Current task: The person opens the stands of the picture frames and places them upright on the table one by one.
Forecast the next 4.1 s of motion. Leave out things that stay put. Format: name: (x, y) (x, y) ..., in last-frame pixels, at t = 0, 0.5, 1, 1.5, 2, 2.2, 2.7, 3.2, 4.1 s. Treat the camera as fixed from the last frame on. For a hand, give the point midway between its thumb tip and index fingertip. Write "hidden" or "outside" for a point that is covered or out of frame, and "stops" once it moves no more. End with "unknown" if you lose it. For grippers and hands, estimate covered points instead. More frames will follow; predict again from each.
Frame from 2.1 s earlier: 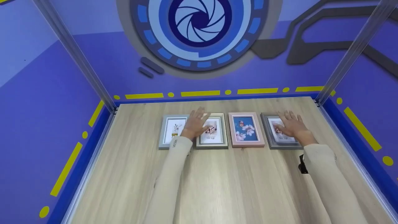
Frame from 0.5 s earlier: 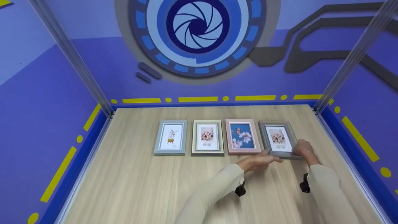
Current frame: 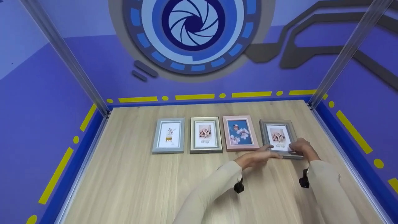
gray picture frame with bouquet photo: (280, 139) (282, 137) (283, 131) (273, 127) (254, 123) (246, 124) (228, 130) (216, 134) (214, 130)
left hand: (279, 154) (282, 154) (279, 151) (261, 142) (243, 139) (235, 139) (218, 147) (207, 150) (214, 142)

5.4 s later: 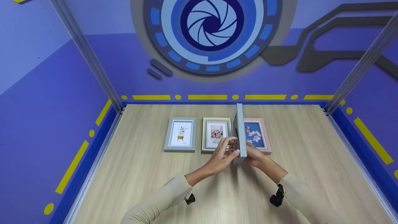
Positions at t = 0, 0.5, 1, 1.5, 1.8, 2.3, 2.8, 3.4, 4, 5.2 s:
gray picture frame with bouquet photo: (240, 131) (241, 132) (244, 134) (246, 135) (245, 135) (241, 135) (245, 136) (252, 131) (268, 127) (299, 125)
left hand: (240, 146) (241, 149) (235, 146) (228, 142) (230, 143) (237, 144) (239, 145) (241, 142) (253, 136) (280, 138)

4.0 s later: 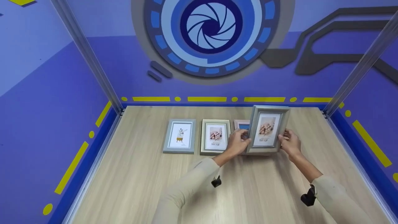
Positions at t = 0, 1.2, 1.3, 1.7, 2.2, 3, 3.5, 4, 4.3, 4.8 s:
gray picture frame with bouquet photo: (267, 129) (298, 127) (299, 129) (299, 132) stops
pink picture frame with blue blossom photo: (243, 128) (243, 128) (243, 128) (243, 128) (243, 128) (243, 128) (247, 135) (248, 133) (248, 133) (252, 137)
left hand: (252, 138) (278, 140) (281, 142) (282, 146) (282, 148) (246, 149) (245, 151) (246, 151) (250, 152) (246, 150)
right hand: (282, 135) (315, 136) (316, 138) (316, 140) (315, 139) (295, 162) (260, 144) (263, 140) (260, 140) (263, 139)

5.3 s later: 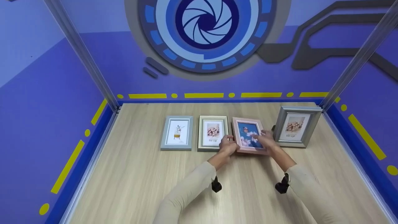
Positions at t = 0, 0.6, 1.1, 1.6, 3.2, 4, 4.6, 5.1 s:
pink picture frame with blue blossom photo: (250, 136) (245, 135) (244, 134) (245, 134) (249, 134) (250, 135) (250, 132) (252, 127)
left hand: (238, 145) (234, 148) (236, 148) (242, 147) (238, 138) (245, 140) (242, 138) (236, 132)
right hand: (260, 136) (258, 138) (254, 140) (250, 142) (247, 143) (251, 145) (258, 138) (266, 132)

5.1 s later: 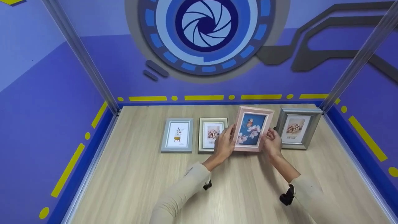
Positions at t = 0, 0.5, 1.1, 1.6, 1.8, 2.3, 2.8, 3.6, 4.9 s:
left hand: (236, 134) (236, 131) (239, 133) (240, 132) (239, 132) (223, 135) (205, 141) (206, 144) (203, 151)
right hand: (266, 134) (269, 132) (272, 133) (272, 136) (272, 139) (254, 154) (232, 151) (227, 148) (234, 149)

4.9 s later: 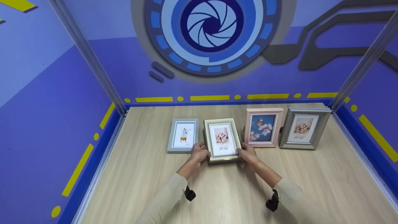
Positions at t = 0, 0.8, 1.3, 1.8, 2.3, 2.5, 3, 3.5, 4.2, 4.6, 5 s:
gold picture frame with bouquet photo: (223, 140) (223, 140) (233, 143) (237, 143) (237, 143) (237, 143) (236, 142) (236, 142) (233, 141) (228, 138) (222, 138)
left hand: (210, 151) (218, 154) (233, 157) (238, 157) (237, 158) (236, 158) (231, 157) (224, 152) (225, 148) (220, 147) (210, 147)
right hand: (241, 149) (235, 150) (234, 157) (236, 161) (235, 160) (236, 160) (237, 160) (237, 162) (236, 156) (238, 152) (239, 146)

